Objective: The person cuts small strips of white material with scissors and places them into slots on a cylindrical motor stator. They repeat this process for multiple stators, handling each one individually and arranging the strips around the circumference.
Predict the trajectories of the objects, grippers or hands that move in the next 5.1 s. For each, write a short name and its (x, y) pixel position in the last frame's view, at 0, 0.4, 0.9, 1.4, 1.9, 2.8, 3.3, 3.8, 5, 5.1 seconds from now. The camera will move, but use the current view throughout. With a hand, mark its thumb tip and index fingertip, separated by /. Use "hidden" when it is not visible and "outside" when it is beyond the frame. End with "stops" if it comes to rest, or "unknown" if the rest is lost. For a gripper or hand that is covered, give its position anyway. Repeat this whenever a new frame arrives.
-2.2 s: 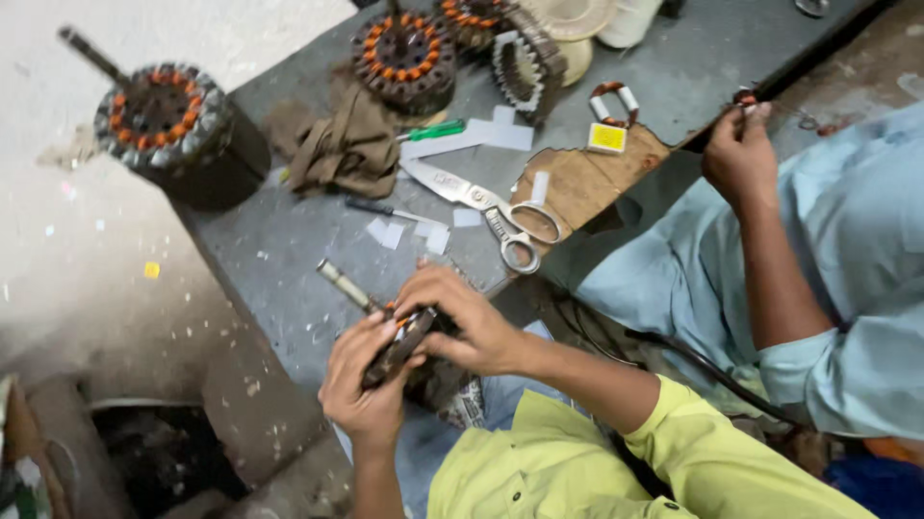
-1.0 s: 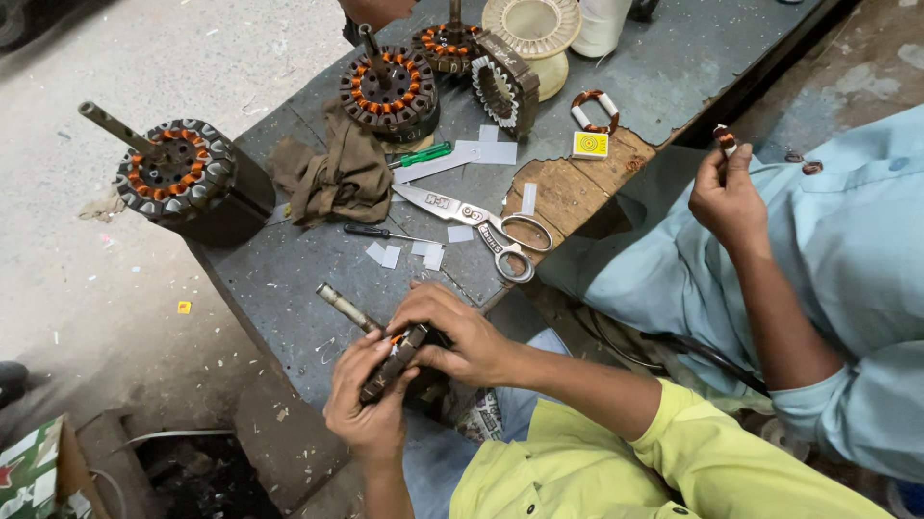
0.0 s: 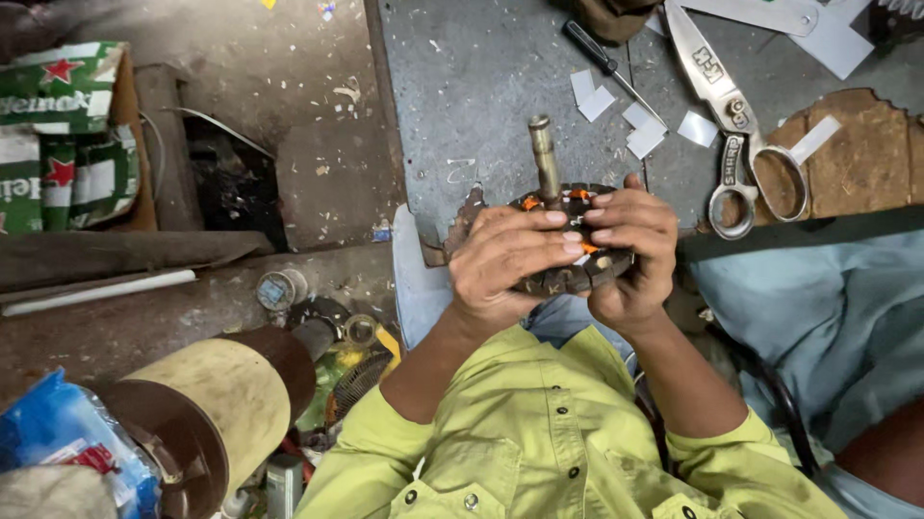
round stator with orange coils and shaft: (572, 242) (561, 213) (551, 169) (543, 162) (534, 138) stops
large metal scissors: (733, 118) (733, 118) (733, 118) (733, 118) (735, 108) (841, 145) (669, 278) (644, 279) (742, 92) (739, 94)
small white insulation strip: (697, 130) (697, 130) (697, 130) (697, 130) (697, 130) (677, 157) (665, 172) (665, 186) (620, 221) (620, 223)
left hand: (587, 283)/(574, 247) (561, 217)/(501, 161) (559, 206)/(546, 148) (557, 186)/(549, 141) (533, 117)/(523, 81) (690, 250)/(720, 221) (658, 183)/(666, 151) (658, 198)/(654, 154) (614, 234)/(621, 210) (614, 234)/(618, 207)
right hand: (581, 256)/(606, 232) (584, 215)/(607, 176) (590, 174)/(608, 171) (579, 167)/(585, 166) (733, 186)/(759, 130) (776, 219)/(868, 168) (637, 334)/(671, 269) (612, 336)/(647, 257) (745, 163)/(772, 96) (725, 184)/(736, 146)

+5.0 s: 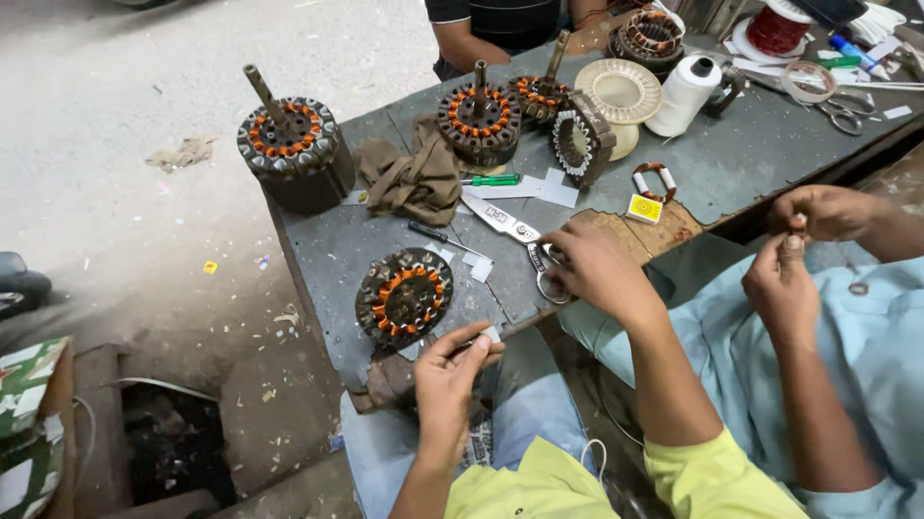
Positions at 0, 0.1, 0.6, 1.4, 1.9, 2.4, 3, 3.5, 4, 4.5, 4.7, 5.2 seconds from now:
round stator with orange coils and shaft: (404, 297) (404, 297) (404, 297) (421, 320) stops
small white insulation strip: (491, 334) (492, 336) (514, 342) (446, 318) (443, 317) (444, 314) (446, 318) (445, 319) (438, 323) (440, 322) (442, 320) hidden
left hand: (485, 343)/(486, 326) (486, 343)/(484, 324) (399, 298)/(319, 278) (431, 335)/(411, 300) (437, 331)/(419, 301) (438, 326)/(423, 298) (439, 328)/(425, 300) (436, 330)/(424, 301) (432, 337)/(420, 308) stops
right hand: (546, 272)/(538, 233) (539, 287)/(533, 264) (520, 340)/(517, 333) (452, 328)/(447, 323) (453, 321)/(446, 315) (458, 324)/(438, 319) (470, 330)/(440, 316) (465, 336)/(435, 318) (462, 345)/(435, 322) (461, 343)/(436, 326) (468, 345)/(442, 328) (459, 337)/(438, 325)

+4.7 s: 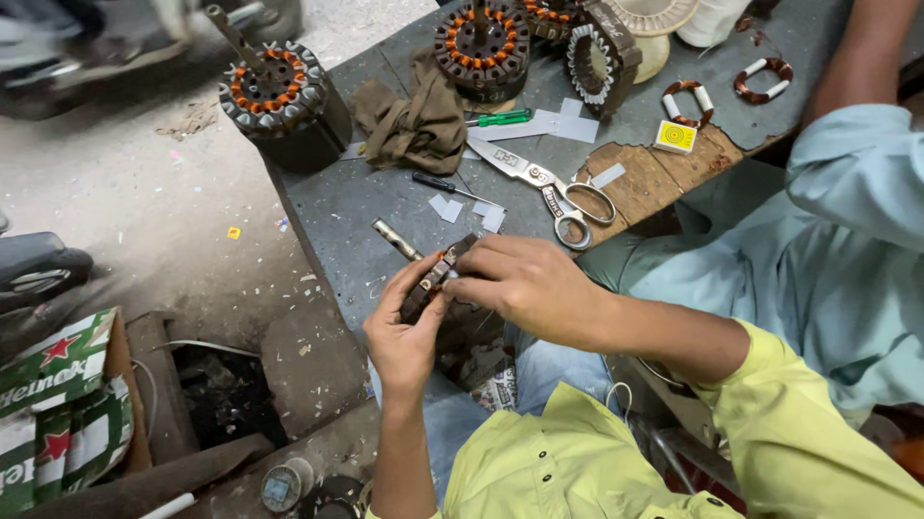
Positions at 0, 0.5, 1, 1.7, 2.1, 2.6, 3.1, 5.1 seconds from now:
round stator with orange coils and shaft: (437, 277) (433, 276) (437, 271) (481, 303) (482, 311) (451, 257) (458, 263) (446, 205)
small white insulation strip: (452, 274) hidden hidden hidden (473, 307) hidden hidden hidden
left hand: (447, 290)/(432, 258) (444, 291)/(429, 259) (444, 288)/(428, 255) (482, 321)/(460, 295) (482, 327)/(462, 303) (441, 278)/(401, 240) (450, 287)/(427, 256) (329, 399)/(313, 386)
right hand: (481, 299)/(452, 282) (471, 291)/(448, 279) (472, 293)/(448, 274) (478, 300)/(478, 278) (477, 304)/(479, 288) (458, 256)/(471, 223) (464, 267)/(465, 260) (595, 189)/(587, 137)

